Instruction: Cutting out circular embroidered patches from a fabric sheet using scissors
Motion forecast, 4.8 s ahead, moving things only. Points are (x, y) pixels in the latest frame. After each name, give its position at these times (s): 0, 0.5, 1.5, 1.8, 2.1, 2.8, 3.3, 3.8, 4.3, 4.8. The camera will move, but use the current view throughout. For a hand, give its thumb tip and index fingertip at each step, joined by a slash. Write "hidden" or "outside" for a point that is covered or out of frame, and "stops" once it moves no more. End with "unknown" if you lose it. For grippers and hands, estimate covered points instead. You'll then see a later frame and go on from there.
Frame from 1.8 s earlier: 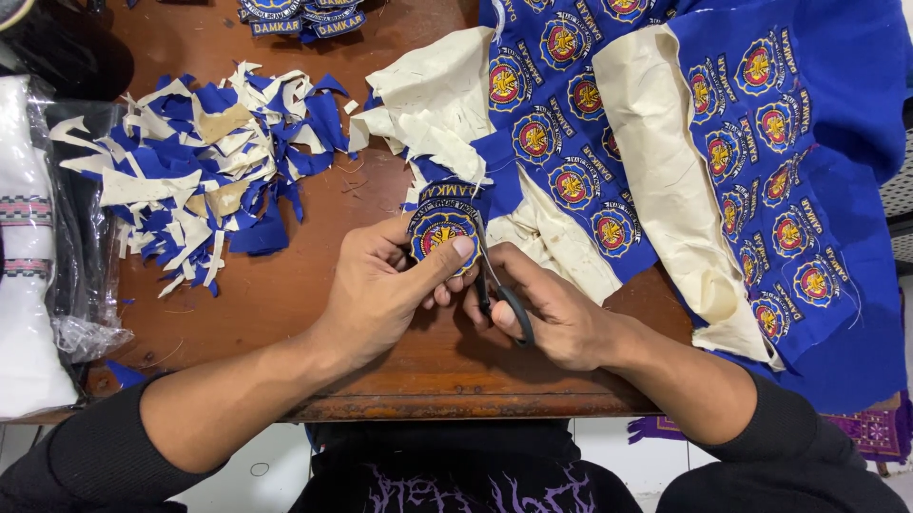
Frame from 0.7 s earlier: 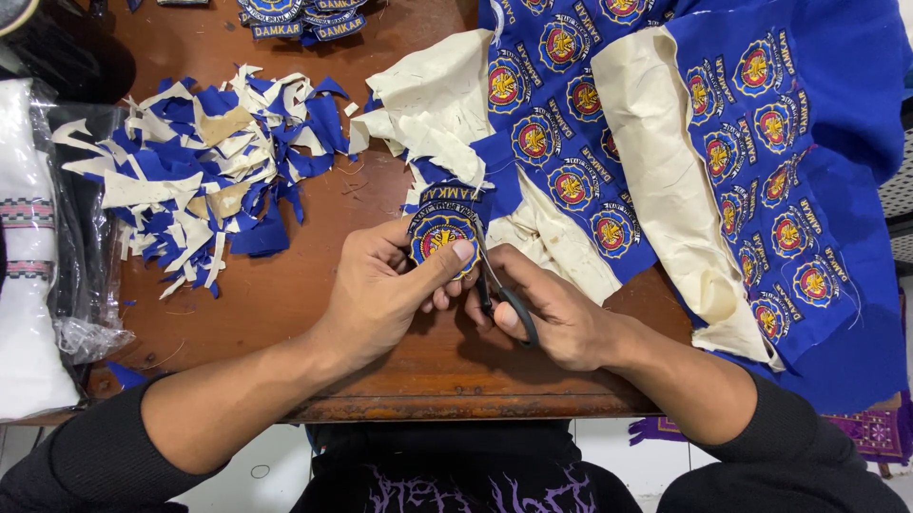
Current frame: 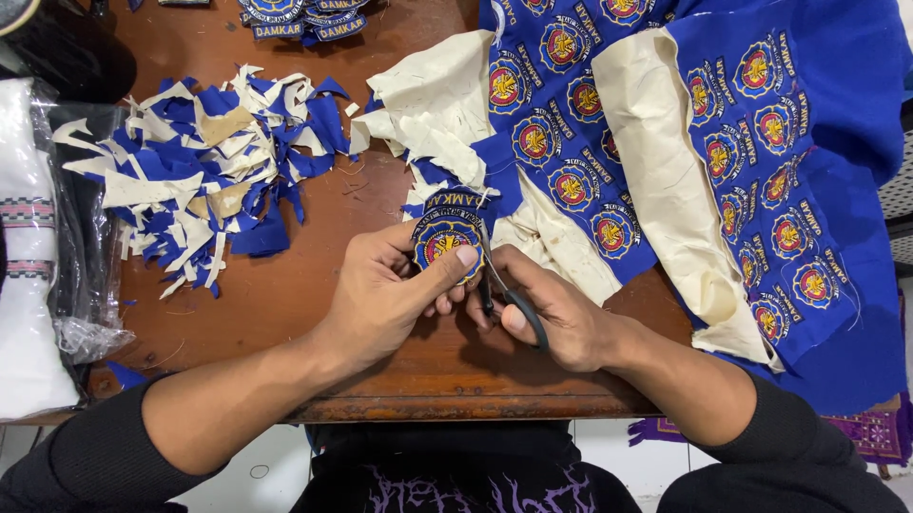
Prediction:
left hand: (470, 251)/(462, 264) (471, 248)/(462, 263) (471, 245)/(462, 255) (475, 247)/(466, 259) (473, 246)/(461, 259) (468, 247)/(457, 265) (469, 251)/(459, 266) (470, 256)/(462, 278) (457, 239)/(454, 277) (460, 251)/(449, 292)

